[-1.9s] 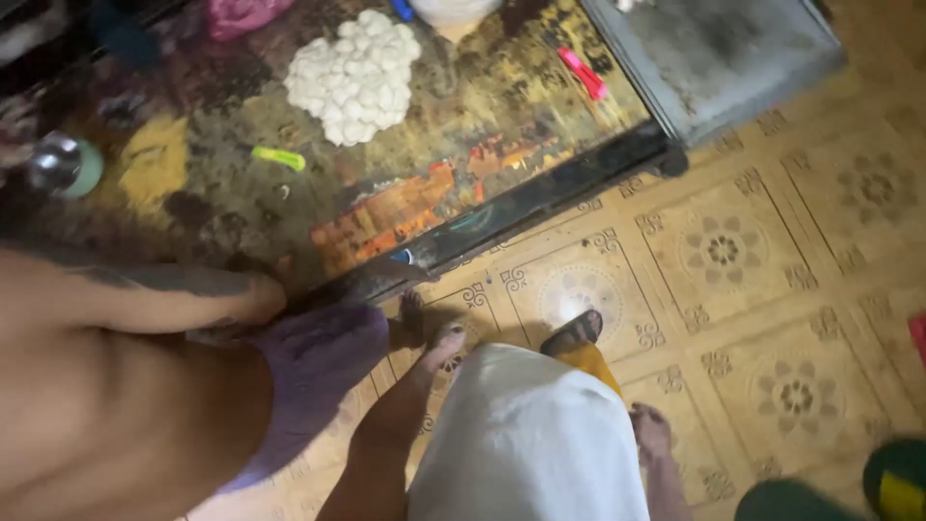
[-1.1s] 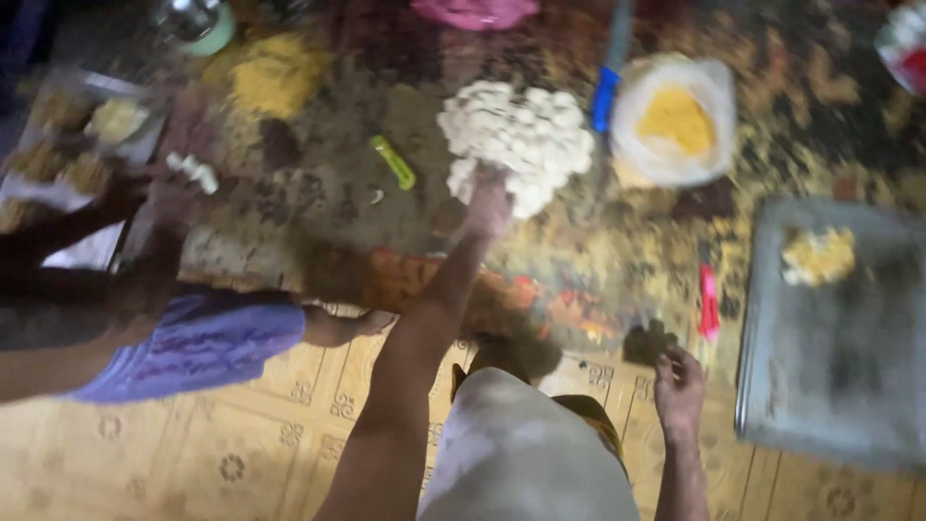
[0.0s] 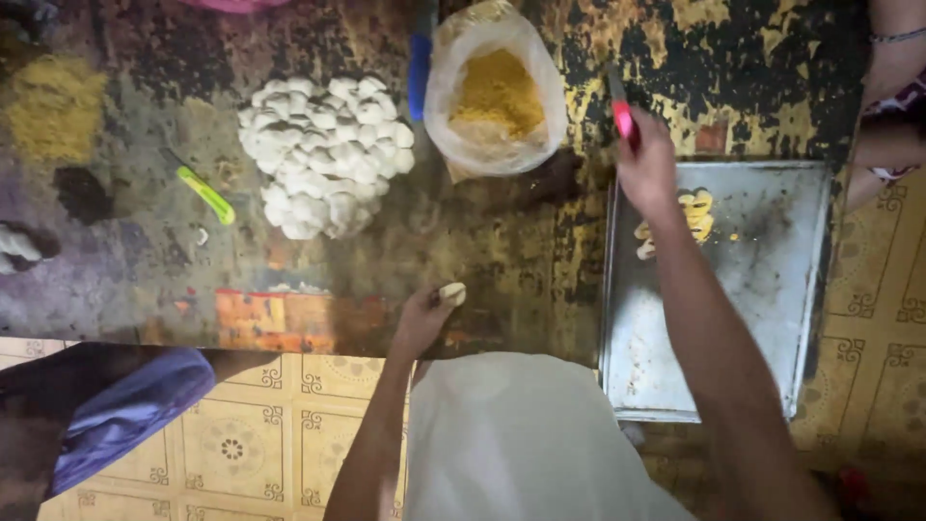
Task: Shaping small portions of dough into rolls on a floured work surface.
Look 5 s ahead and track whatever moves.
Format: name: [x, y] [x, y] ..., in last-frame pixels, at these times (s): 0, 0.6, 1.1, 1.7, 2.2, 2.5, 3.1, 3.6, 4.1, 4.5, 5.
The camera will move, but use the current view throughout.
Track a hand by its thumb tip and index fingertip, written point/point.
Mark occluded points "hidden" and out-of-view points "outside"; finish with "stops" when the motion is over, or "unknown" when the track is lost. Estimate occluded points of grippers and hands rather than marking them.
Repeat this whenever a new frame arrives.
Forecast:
red utility knife: [622, 116] [560, 152] stops
small white dough piece: [451, 294] [447, 287] [454, 280] [483, 281] [481, 259] [475, 257] [472, 259] [469, 280] [471, 262] [435, 297] [237, 436]
left hand: [457, 302]/[454, 286] [452, 292]/[440, 274] [451, 288]/[439, 269] [485, 291]/[479, 277] [479, 258]/[475, 252] [466, 264]/[463, 254] [469, 274]/[465, 260] [462, 275]/[461, 259] [470, 275]/[468, 258] [450, 301]/[448, 278] unknown
right hand: [615, 146]/[622, 117] [546, 208]/[559, 192] [553, 197]/[561, 197] [534, 240]/[541, 232] [498, 301]/[487, 267] [490, 287]/[484, 271] [475, 271]/[479, 259] [479, 281]/[485, 271] [480, 272]/[477, 261] [448, 288]/[449, 276] [238, 429]/[233, 425]

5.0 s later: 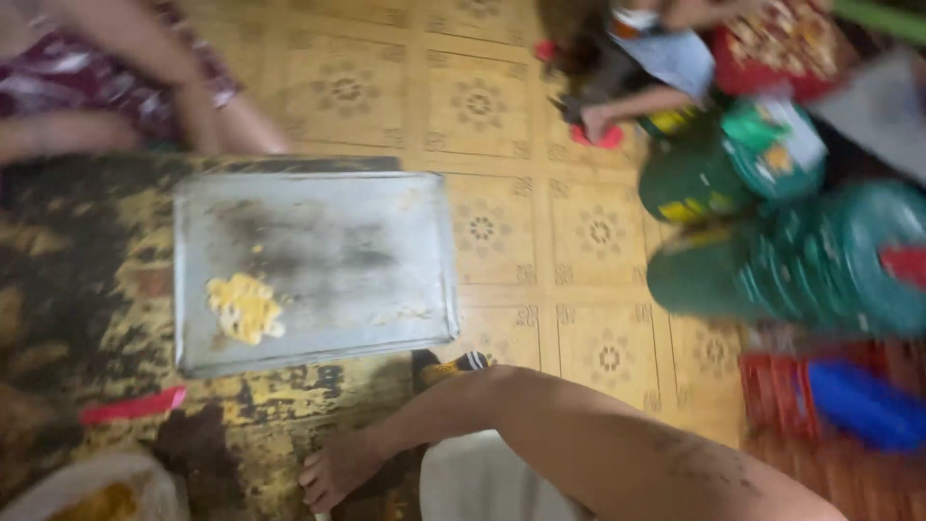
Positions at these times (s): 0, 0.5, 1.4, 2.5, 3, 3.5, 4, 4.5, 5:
small white dough piece: [321, 514] [431, 295] [425, 237] stops
small white dough piece: hidden hidden [393, 311] [446, 294] [441, 292] [441, 280] [444, 303] [446, 299] [438, 316]
right hand: [319, 505]/[313, 505] [415, 309]/[413, 297] [480, 186]/[480, 172] [457, 330]/[441, 307] [451, 305]/[451, 292] [441, 305]/[446, 293] [441, 325]/[439, 314] [449, 312]/[436, 299] [447, 328]/[438, 319]

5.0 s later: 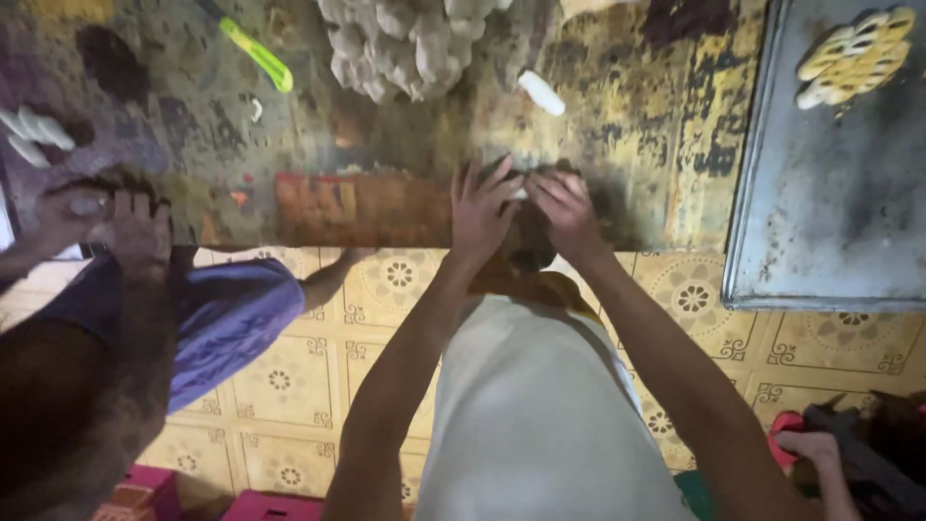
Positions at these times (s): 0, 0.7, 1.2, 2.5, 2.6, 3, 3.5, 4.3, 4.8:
small white dough piece: [518, 190] [538, 89] stops
small white dough piece: hidden [470, 114] [506, 203] [546, 175] [543, 186] [548, 177] [548, 177] [552, 184] [530, 205]
left hand: [521, 201]/[519, 172] [461, 128]/[460, 104] [503, 206]/[506, 190] [545, 188]/[545, 163] [543, 186]/[545, 169] [539, 192]/[541, 177] [545, 191]/[547, 170] [544, 200]/[540, 178] [531, 226]/[527, 186]
right hand: [531, 197]/[527, 183] [646, 73]/[648, 75] [641, 39]/[646, 46] [552, 181]/[556, 176] [548, 186]/[552, 184] [550, 190]/[550, 182] [547, 189]/[550, 171] [550, 208]/[556, 190] [544, 216]/[538, 207]

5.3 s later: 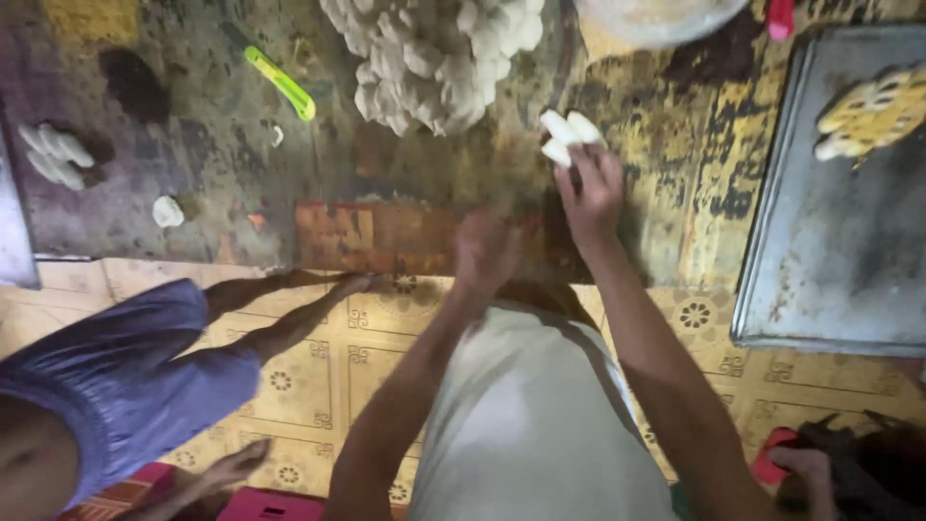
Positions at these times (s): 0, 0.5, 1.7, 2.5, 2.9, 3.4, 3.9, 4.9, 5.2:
small white dough piece: hidden hidden [567, 217] [573, 223] [582, 215] [582, 217] [565, 232] [593, 168] [593, 168]
small white dough piece: hidden hidden hidden hidden hidden hidden hidden [379, 120] [488, 224]
left hand: [513, 223]/[512, 204] [455, 106]/[462, 103] [571, 229]/[562, 217] [557, 239]/[559, 217] [569, 232]/[566, 216] [574, 237]/[573, 215] [558, 227]/[560, 201] [400, 103]/[391, 106] [481, 236]/[478, 241]
right hand: [562, 162]/[571, 150] [697, 78]/[725, 46] [573, 246]/[568, 230] [566, 235]/[564, 220] [574, 221]/[578, 210] [585, 242]/[579, 219] [579, 247]/[579, 236] [687, 87]/[701, 70] [689, 75]/[692, 66]

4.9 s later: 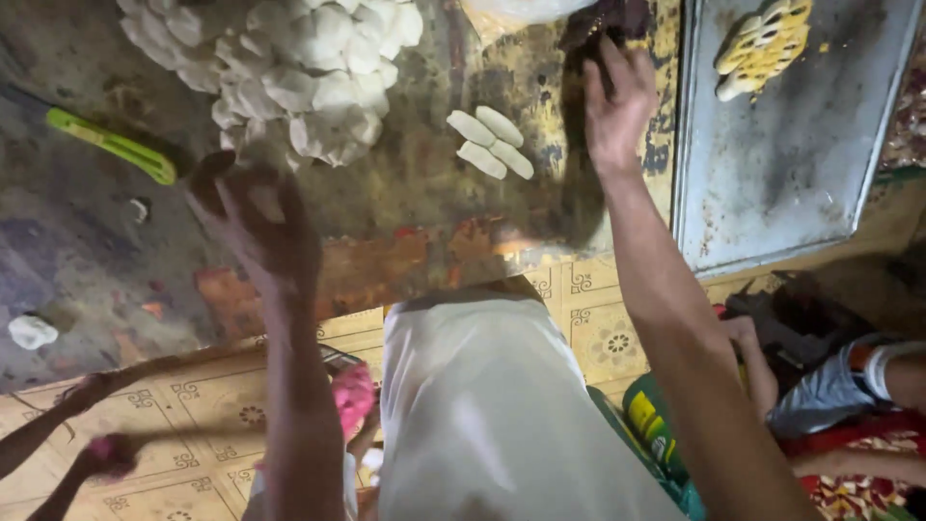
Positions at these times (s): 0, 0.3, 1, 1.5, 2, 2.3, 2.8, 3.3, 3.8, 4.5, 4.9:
small white dough piece: [265, 200] [422, 241] [498, 218] [494, 224] [499, 222] [500, 231] [501, 223] [497, 234] [491, 189] stops
small white dough piece: hidden hidden hidden hidden hidden hidden hidden hidden hidden [474, 272] [507, 238]
left hand: [284, 168]/[274, 176] [418, 255]/[416, 261] [507, 232]/[501, 217] [500, 236]/[495, 219] [499, 243]/[493, 215] [499, 238]/[496, 219] [511, 253]/[503, 235] [486, 262]/[478, 240] [343, 115]/[328, 80] [471, 282]/[472, 269] [500, 240]/[484, 225]
right hand: [590, 62]/[601, 44] [590, 49]/[591, 40] [521, 247]/[514, 232] [507, 226]/[507, 217] [509, 246]/[504, 216] [517, 244]/[504, 220] [510, 245]/[512, 232] [519, 245]/[520, 241] [560, 197]/[558, 189] [563, 70]/[565, 78] [537, 247]/[534, 236]

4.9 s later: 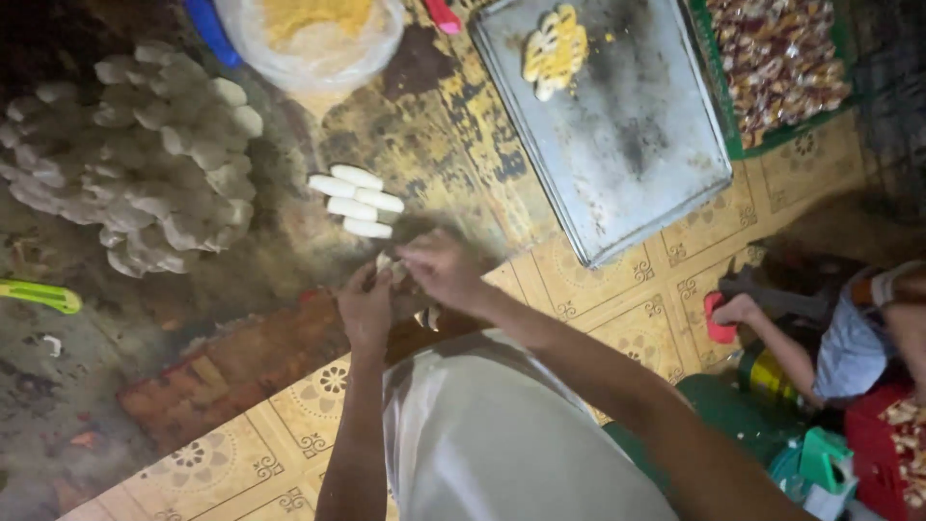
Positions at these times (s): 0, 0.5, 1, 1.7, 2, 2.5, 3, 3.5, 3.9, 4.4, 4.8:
red utility knife: [441, 14] [441, 14] [441, 14] hidden hidden hidden hidden hidden [452, 67] [451, 270] [426, 252]
small white dough piece: [388, 266] [383, 265] [394, 274] [394, 282] [393, 279] [393, 279] [379, 214] [395, 227] stops
left hand: [388, 272]/[375, 264] [384, 274]/[377, 264] [396, 285]/[384, 263] [390, 280]/[377, 262] [395, 279]/[382, 265] [397, 290]/[388, 282] [371, 249]/[367, 226] [382, 243]/[369, 210] [384, 250]/[367, 213] [379, 205]/[351, 167] [372, 205]/[352, 170]
right hand: [406, 263]/[399, 253] [404, 271]/[405, 269] [392, 278]/[388, 265] [390, 278]/[386, 265] [397, 277]/[387, 264] [400, 293]/[393, 282] [381, 226]/[384, 216] unknown

